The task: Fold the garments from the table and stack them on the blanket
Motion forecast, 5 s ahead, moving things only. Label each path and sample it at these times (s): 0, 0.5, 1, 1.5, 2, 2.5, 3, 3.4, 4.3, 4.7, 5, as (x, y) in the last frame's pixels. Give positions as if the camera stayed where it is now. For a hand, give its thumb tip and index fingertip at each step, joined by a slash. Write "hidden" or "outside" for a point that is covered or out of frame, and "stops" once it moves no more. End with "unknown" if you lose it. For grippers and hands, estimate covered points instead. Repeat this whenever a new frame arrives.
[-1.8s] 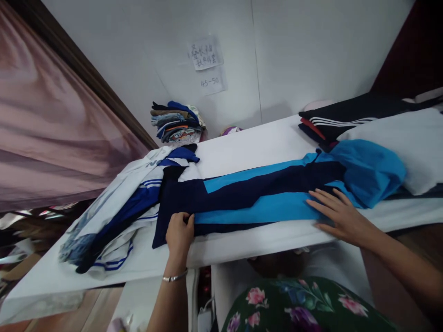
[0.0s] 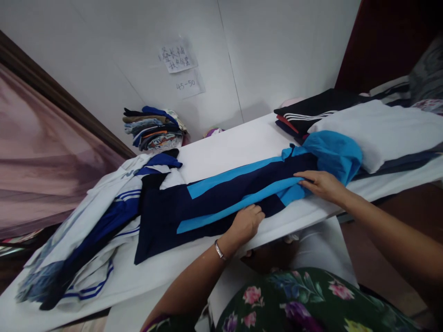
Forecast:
turquoise and navy hooded jacket: (248, 188) (247, 190) (248, 188) (248, 189) (240, 188) (237, 190) (238, 190) (237, 190) (235, 195) (238, 194) (234, 196)
left hand: (260, 216)/(262, 220) (270, 220)/(275, 213) (247, 209)/(257, 201) (239, 209)/(252, 199) (247, 215)/(255, 206) (246, 216)/(256, 207) (248, 217)/(256, 207) (247, 217)/(256, 207) (251, 220)/(254, 210) (232, 194)/(228, 188) (238, 181)/(235, 176)
right hand: (300, 180)/(292, 175) (306, 190)/(291, 184) (300, 195)/(292, 183) (289, 185)/(288, 185) (291, 186)/(286, 182) (318, 167)/(313, 154) (346, 136)/(352, 122) (393, 81)/(421, 60) (246, 212)/(234, 198) (258, 212)/(252, 200) (258, 212)/(251, 202)

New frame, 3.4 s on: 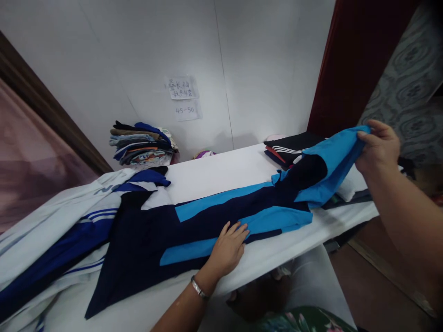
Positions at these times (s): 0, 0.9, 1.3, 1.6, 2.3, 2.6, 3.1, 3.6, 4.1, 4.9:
turquoise and navy hooded jacket: (234, 212) (233, 218) (234, 217) (230, 219) (219, 222) (218, 224) (218, 227) (214, 224) (210, 224) (210, 224)
left hand: (242, 243)/(251, 232) (249, 246)/(250, 235) (229, 217)/(225, 210) (234, 203)/(231, 198) (201, 198)/(206, 198) (198, 200)/(201, 203) (198, 203)/(199, 205) (256, 232)/(253, 215) (238, 222)/(242, 219) (234, 231)/(235, 218)
right hand: (352, 133)/(365, 124) (245, 237)/(232, 221) (253, 238)/(246, 225) (255, 237)/(246, 226) (261, 193)/(259, 183) (258, 193)/(254, 185) (259, 185)/(255, 182) (303, 231)/(298, 208) (286, 228)/(269, 220) (265, 230)/(259, 211)

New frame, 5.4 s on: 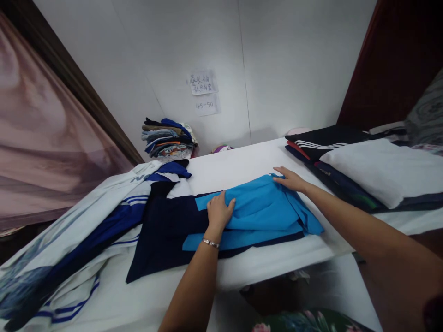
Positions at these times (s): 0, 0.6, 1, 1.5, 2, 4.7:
turquoise and navy hooded jacket: (228, 219) (228, 219) (230, 222) (230, 221) (229, 219) (272, 214)
left hand: (233, 198)/(225, 190) (228, 194)/(227, 194) (224, 196)/(224, 197) (244, 204)/(241, 194) (246, 207)/(243, 197) (269, 228)/(264, 207)
right hand: (273, 178)/(272, 169) (270, 180)/(268, 171) (264, 182)/(269, 181) (264, 185)/(269, 174) (307, 198)/(298, 186) (302, 200)/(295, 182)

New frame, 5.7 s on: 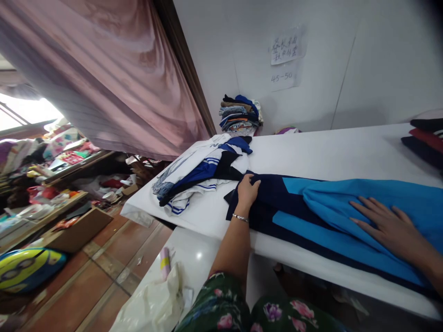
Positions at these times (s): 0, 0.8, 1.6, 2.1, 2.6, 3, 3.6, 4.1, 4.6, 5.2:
turquoise and navy hooded jacket: (332, 214) (332, 215) (333, 215) (333, 216) (338, 217) (337, 217) (325, 217) (322, 216) (319, 217) (319, 214)
left hand: (258, 180)/(253, 175) (243, 189)/(242, 195) (242, 197)/(241, 195) (242, 194)/(243, 192) (285, 185)/(288, 181) (322, 207)/(319, 193) (319, 207)/(318, 193) stops
right hand: (356, 222)/(350, 203) (356, 221)/(350, 203) (356, 221)/(349, 203) (356, 222)/(349, 203) (352, 218)/(347, 202) (349, 218)/(344, 201) (352, 194)/(350, 186) (389, 185)/(387, 180) (377, 186)/(395, 194) (421, 174)/(422, 168)

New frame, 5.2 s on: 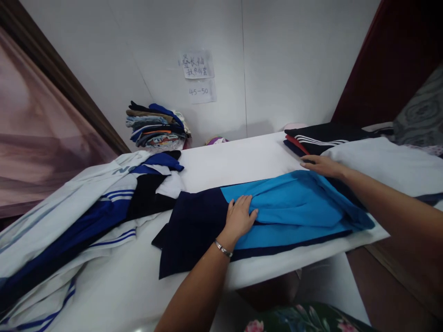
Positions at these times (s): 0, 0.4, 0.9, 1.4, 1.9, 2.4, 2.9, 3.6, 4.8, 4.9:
turquoise and navy hooded jacket: (259, 217) (257, 215) (254, 213) (252, 211) (251, 211) (253, 214) (252, 213) (263, 214) (267, 213) (268, 213)
right hand: (299, 165)/(298, 160) (295, 182)/(294, 176) (372, 223)/(358, 203) (349, 219)/(337, 203) (344, 226)/(338, 201) (335, 210)/(329, 186) (309, 205)/(302, 189) (294, 194)/(292, 183) (292, 213)/(287, 196) (292, 212)/(287, 196)

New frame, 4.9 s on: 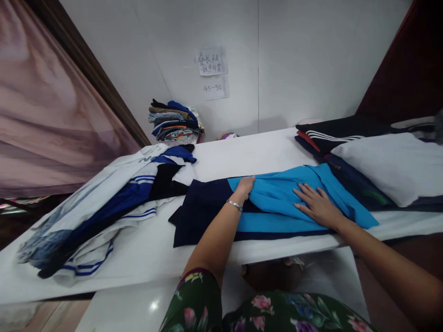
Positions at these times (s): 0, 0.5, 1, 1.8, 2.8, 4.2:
left hand: (254, 175)/(257, 181) (279, 194)/(272, 182) (278, 198)/(272, 186) (278, 200)/(273, 187) (212, 188)/(209, 183) (249, 198)/(248, 183)
right hand: (295, 205)/(292, 190) (294, 205)/(291, 190) (308, 180)/(309, 169) (285, 201)/(282, 187) stops

